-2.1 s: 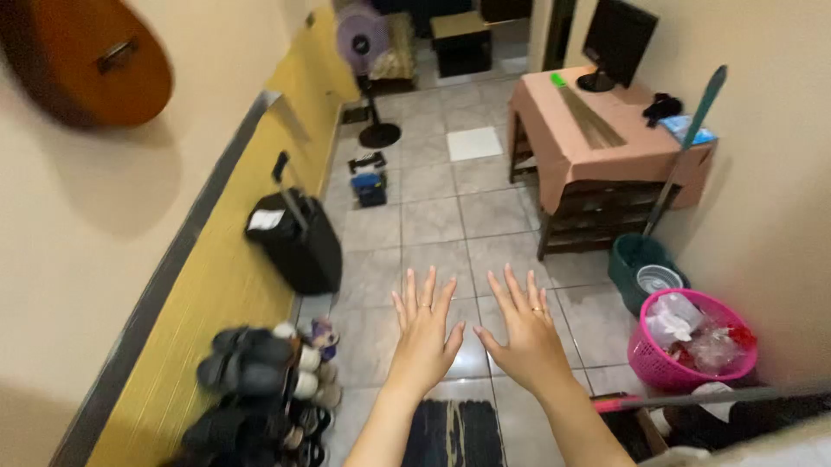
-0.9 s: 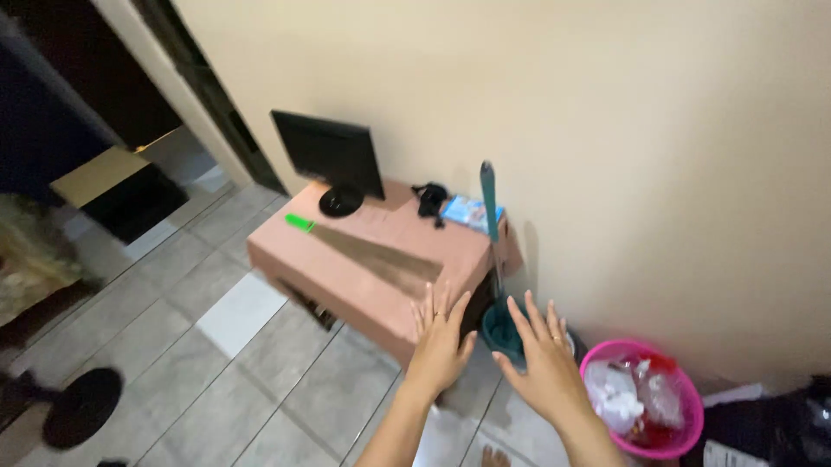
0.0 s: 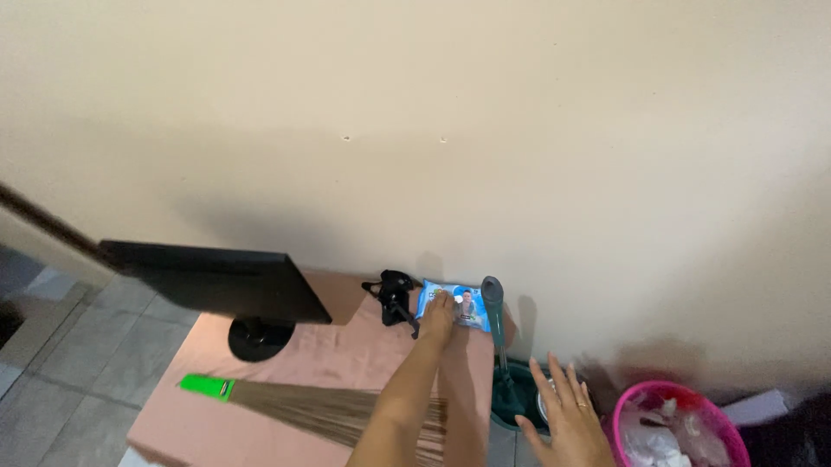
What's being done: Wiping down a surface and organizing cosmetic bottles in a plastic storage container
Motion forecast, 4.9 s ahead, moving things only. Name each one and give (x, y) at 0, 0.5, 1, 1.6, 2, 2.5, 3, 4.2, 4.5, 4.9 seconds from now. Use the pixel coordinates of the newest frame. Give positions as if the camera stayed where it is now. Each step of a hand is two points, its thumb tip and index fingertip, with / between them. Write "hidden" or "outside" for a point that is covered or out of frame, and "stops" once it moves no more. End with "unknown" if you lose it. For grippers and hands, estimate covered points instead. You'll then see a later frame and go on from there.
blue baby wipes pack: (457, 306) (458, 303) (447, 342) (437, 383) (451, 388) (460, 392) (464, 389) (473, 386) (476, 391) (477, 400)
white wet wipe: hidden hidden hidden hidden hidden hidden hidden hidden (446, 383) (398, 361)
left hand: (444, 311)/(451, 296) (446, 319)/(454, 294) (429, 361)/(441, 336) (427, 391)/(431, 381) (437, 382)/(437, 383) (439, 385)/(441, 389) (446, 383)/(445, 387) (445, 384)/(444, 389) (426, 362)/(430, 371) (343, 318)/(352, 314)
right hand: (516, 416)/(532, 362) (498, 412)/(520, 364) (492, 369)/(489, 372) (453, 389)/(460, 376) (452, 396)/(472, 375) (463, 399)/(475, 381) (464, 398)/(471, 384) (470, 392)/(479, 381) (475, 397)/(480, 386) (492, 404)/(495, 389)

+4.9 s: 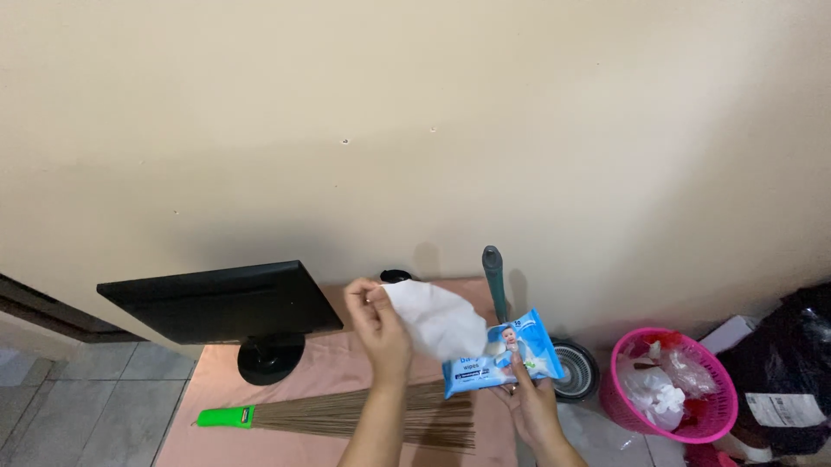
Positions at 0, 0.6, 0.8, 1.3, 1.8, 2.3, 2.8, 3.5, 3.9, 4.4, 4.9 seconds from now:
blue baby wipes pack: (501, 355) (478, 351) (443, 330) (452, 291) (493, 293) hidden hidden hidden hidden hidden hidden
white wet wipe: (435, 319) (438, 385) (399, 377) (498, 418) outside outside hidden hidden hidden outside outside
left hand: (379, 290)/(385, 287) (467, 356)/(448, 349) (434, 329)/(411, 323) (442, 290)/(428, 272) outside outside unknown
right hand: (515, 356)/(514, 345) (474, 347)/(483, 335) (464, 350)/(492, 340) (527, 368)/(551, 352) (666, 463)/(653, 432) outside unknown

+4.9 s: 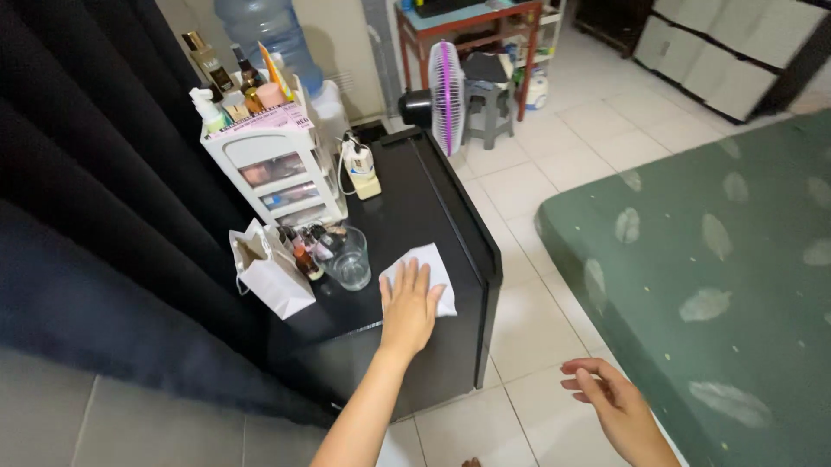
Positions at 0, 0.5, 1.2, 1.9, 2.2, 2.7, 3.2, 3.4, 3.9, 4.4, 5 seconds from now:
white wet wipe: (419, 279) (421, 236) (388, 169) (430, 192) (412, 165) (439, 201) (426, 246) (404, 216) (394, 171) (417, 257) (398, 281)
left hand: (442, 290)/(427, 268) (445, 239)/(427, 219) (403, 164)/(377, 157) (451, 199)/(445, 181) (435, 173)/(426, 158) (461, 214)/(456, 190) (456, 257)/(439, 235) (431, 221)/(412, 205) (414, 167)/(393, 162) (444, 256)/(415, 244) (420, 292)/(401, 273)
right hand: (583, 372)/(564, 374) (538, 255)/(526, 256) (498, 161)/(489, 164) (486, 161)/(473, 156) (478, 176)/(463, 162) (477, 177)/(460, 165) (468, 197)/(458, 174) (467, 206)/(456, 179) (469, 204)/(458, 179) (440, 192)/(429, 158) (354, 273)/(327, 205)

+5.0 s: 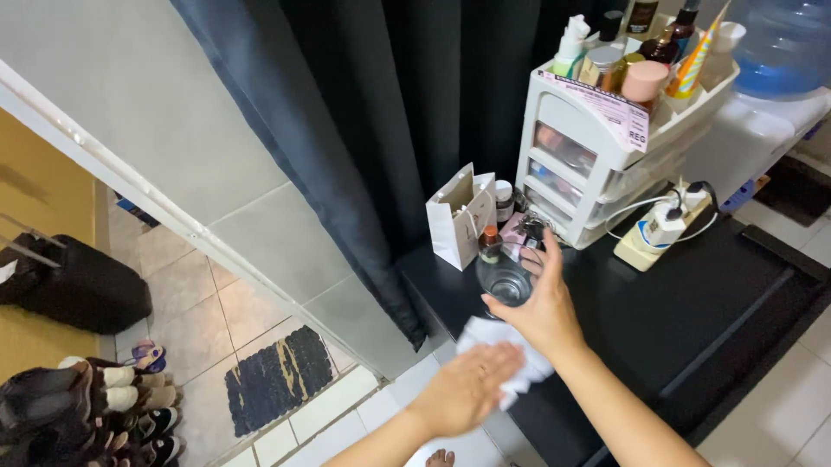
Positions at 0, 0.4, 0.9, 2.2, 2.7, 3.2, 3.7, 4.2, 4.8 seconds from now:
white wet wipe: (504, 355) (409, 259) (473, 295) (573, 308) (479, 310) (454, 308) (455, 324) (624, 451) (750, 273)
clear drinking glass: (506, 274) (548, 281) (598, 290) (664, 304) (614, 296) (531, 290) (492, 272) stops
left hand: (501, 390)/(518, 354) (424, 280)/(423, 249) (495, 328)/(493, 289) (595, 356)/(608, 314) (500, 350)/(504, 310) (466, 341)/(471, 302) (465, 366)/(477, 331) outside/(657, 457) (775, 305)/(784, 267)
right hand: (486, 301)/(548, 230) (517, 302)/(611, 244) (564, 307)/(661, 260) (624, 321)/(742, 274) (580, 315)/(677, 259) (503, 314)/(569, 254) (498, 307)/(575, 259) outside outside

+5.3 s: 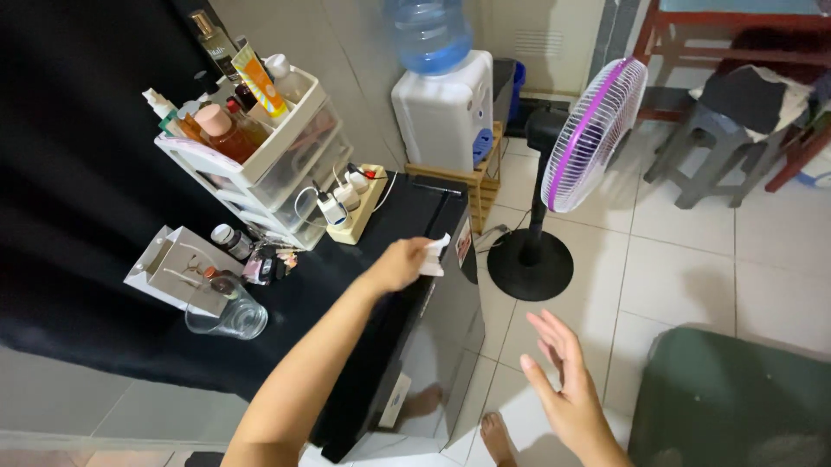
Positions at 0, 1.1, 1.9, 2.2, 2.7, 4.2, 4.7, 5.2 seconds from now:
white wet wipe: (432, 256) (457, 164) (514, 226) (465, 236) (473, 277) (464, 248) (461, 312) (402, 370)
left hand: (423, 249)/(434, 246) (444, 166)/(444, 178) (460, 196)/(462, 187) (456, 208)/(442, 203) (460, 197)/(438, 199) (434, 251)/(431, 237) (415, 292)/(421, 272) (352, 307)/(365, 275)
right hand: (529, 360)/(545, 312) (517, 216)/(511, 200) (502, 224)/(503, 223) (488, 228)/(454, 248) (476, 258)/(460, 281) (469, 280)/(462, 249) (478, 301)/(447, 289) (396, 392)/(406, 350)

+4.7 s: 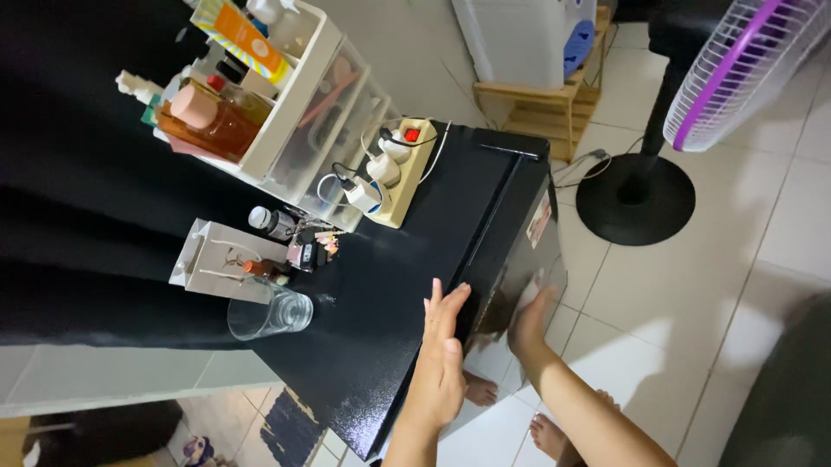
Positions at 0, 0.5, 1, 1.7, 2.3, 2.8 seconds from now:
white wet wipe: (530, 296) (449, 385) (522, 323) (491, 385) (472, 411) (452, 430)
left hand: (451, 343)/(467, 291) (363, 371)/(390, 303) (393, 407)/(417, 333) (447, 396)/(451, 334) (410, 424)/(424, 342) (402, 416)/(424, 340)
right hand: (553, 287)/(514, 264) (441, 416)/(456, 356) (534, 309)/(513, 297) (540, 369)/(576, 361) (455, 433)/(463, 417) (456, 449)/(451, 404)

